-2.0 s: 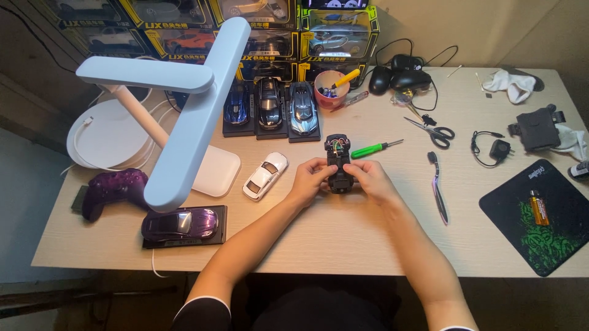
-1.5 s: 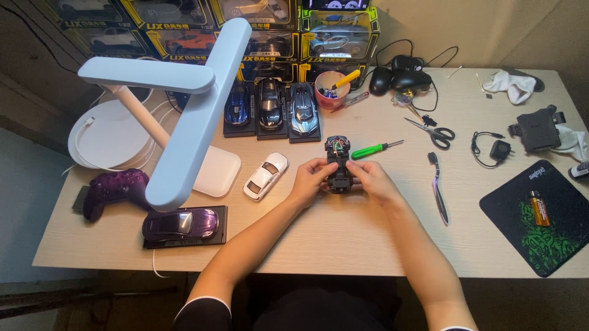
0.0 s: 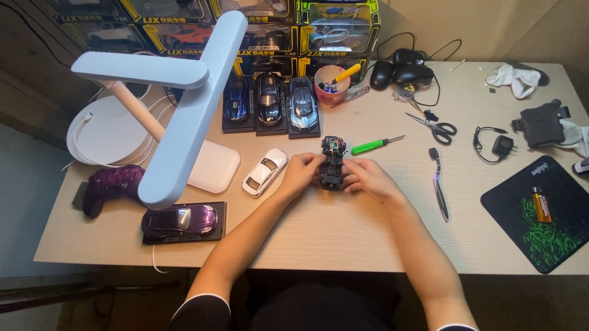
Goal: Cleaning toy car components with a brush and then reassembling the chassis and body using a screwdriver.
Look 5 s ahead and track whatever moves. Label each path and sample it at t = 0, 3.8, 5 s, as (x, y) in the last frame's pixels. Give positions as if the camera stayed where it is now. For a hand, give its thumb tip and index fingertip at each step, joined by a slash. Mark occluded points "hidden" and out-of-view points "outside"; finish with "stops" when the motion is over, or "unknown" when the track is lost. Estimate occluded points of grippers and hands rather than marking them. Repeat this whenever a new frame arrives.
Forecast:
black toy car chassis: (332, 163) (311, 174) (311, 173)
white toy car body: (264, 172) (264, 172) (294, 164)
left hand: (326, 156)/(326, 162) (253, 317)/(281, 319) (302, 173)/(281, 162)
right hand: (343, 161)/(336, 164) (321, 187)/(321, 169) (328, 200)/(312, 184)

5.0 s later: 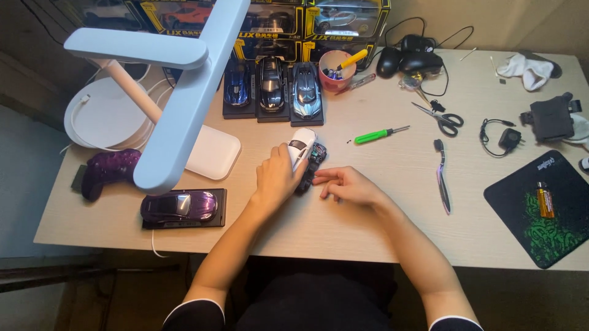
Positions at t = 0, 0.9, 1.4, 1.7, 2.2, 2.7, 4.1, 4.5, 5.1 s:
black toy car chassis: (314, 163) hidden hidden hidden hidden (326, 177) (328, 165) (329, 164) (328, 160)
white toy car body: (297, 153) (311, 160) (311, 160) (312, 158) (319, 158) (320, 169) (328, 159) (328, 158) (327, 151)
left hand: (305, 162)/(284, 150) (317, 177)/(299, 163) (316, 179)/(301, 162) (314, 178)/(298, 160) (320, 176)/(308, 158) (312, 176)/(319, 150) (316, 169)/(314, 148) (314, 167)/(314, 148) (313, 165)/(308, 142)
right hand: (330, 190)/(315, 173) (336, 185)/(320, 172) (332, 183)/(320, 176) (331, 177)/(323, 171) (351, 157)/(348, 135) (334, 173)/(333, 156) (340, 163)/(345, 149) (340, 162)/(344, 147) (342, 161)/(348, 144)

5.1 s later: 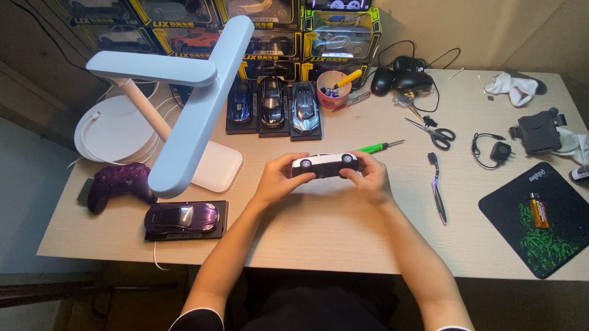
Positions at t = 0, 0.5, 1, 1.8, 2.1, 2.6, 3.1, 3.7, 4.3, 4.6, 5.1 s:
black toy car chassis: (326, 170) (325, 189) (305, 171) (304, 167) (304, 168) (305, 169) (310, 170) (314, 173) stops
white toy car body: (325, 160) (314, 184) (306, 178) (292, 168) (292, 169) (294, 170) (297, 169) (302, 169) stops
tiny black screw: (345, 154) (345, 154) (345, 154) (345, 154) (346, 157) (335, 162) (330, 169) (325, 172) stops
left hand: (312, 175)/(307, 153) (303, 157)/(335, 184) (313, 166)/(320, 167) (284, 147)/(318, 154) (285, 148)/(320, 155) (290, 149)/(320, 155) (308, 159)/(322, 162) (313, 161)/(325, 169) (318, 165)/(324, 163) stops
right hand: (340, 171)/(345, 155) (335, 172)/(334, 157) (366, 149)/(365, 144) (347, 156)/(347, 157) (348, 157)/(351, 158) (340, 163)/(335, 163) (332, 170)/(331, 166) (326, 173)/(324, 172) stops

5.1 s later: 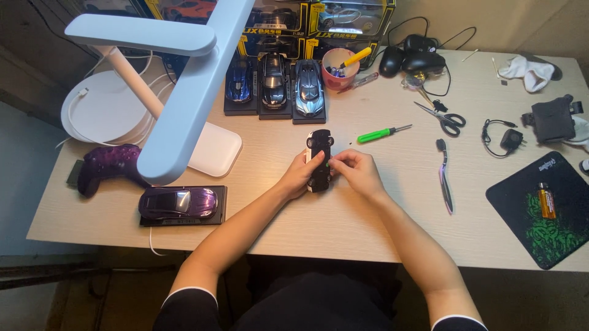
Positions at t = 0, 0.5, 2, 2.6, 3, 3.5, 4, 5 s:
white toy car body: (308, 156) (308, 154) hidden hidden hidden (310, 159) (314, 166) (316, 167)
tiny black screw: (350, 143) (350, 143) (350, 143) (350, 143) (352, 144) (322, 159) stops
left hand: (326, 152)/(330, 149) (319, 149)/(331, 155) (316, 142)/(332, 154) (309, 139)/(331, 144) (304, 137)/(331, 144) (306, 137)/(335, 144) (313, 142)/(341, 154) (315, 144)/(342, 155)
right hand: (332, 163)/(331, 159) (331, 162)/(333, 157) (334, 155)/(332, 155) (352, 146)/(351, 142) (353, 147)/(354, 146) (326, 158)/(324, 157) (323, 161)/(320, 161) (322, 164)/(324, 162)

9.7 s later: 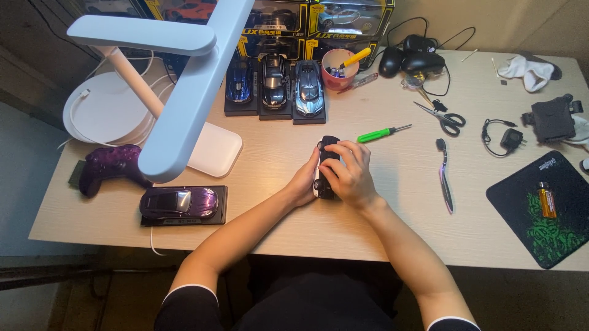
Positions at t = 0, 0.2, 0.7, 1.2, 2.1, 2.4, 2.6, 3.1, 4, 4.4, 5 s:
black toy car chassis: (328, 167) (328, 167) (318, 163) stops
white toy car body: (317, 169) (317, 169) (306, 164) stops
green-handled screwdriver: (383, 133) (383, 133) (383, 133) (373, 143) (330, 139) (323, 138) (321, 139) (320, 140) (322, 144) (326, 148) (329, 148)
left hand: (318, 147)/(341, 153) (318, 147)/(342, 154) (305, 142)/(334, 149) (302, 142)/(334, 148) (302, 141)/(330, 150) (303, 142)/(330, 150) (302, 142)/(329, 150) (302, 142)/(329, 149) (306, 143)/(332, 154) stops
right hand: (319, 164)/(326, 165) (319, 165)/(327, 167) (368, 136)/(369, 137) (377, 150)/(371, 140) (330, 134)/(333, 124) (323, 133)/(326, 125) (321, 136)/(325, 126) (320, 137)/(323, 128) (326, 131)/(330, 126) (335, 135)/(344, 133) (328, 140)/(342, 129)

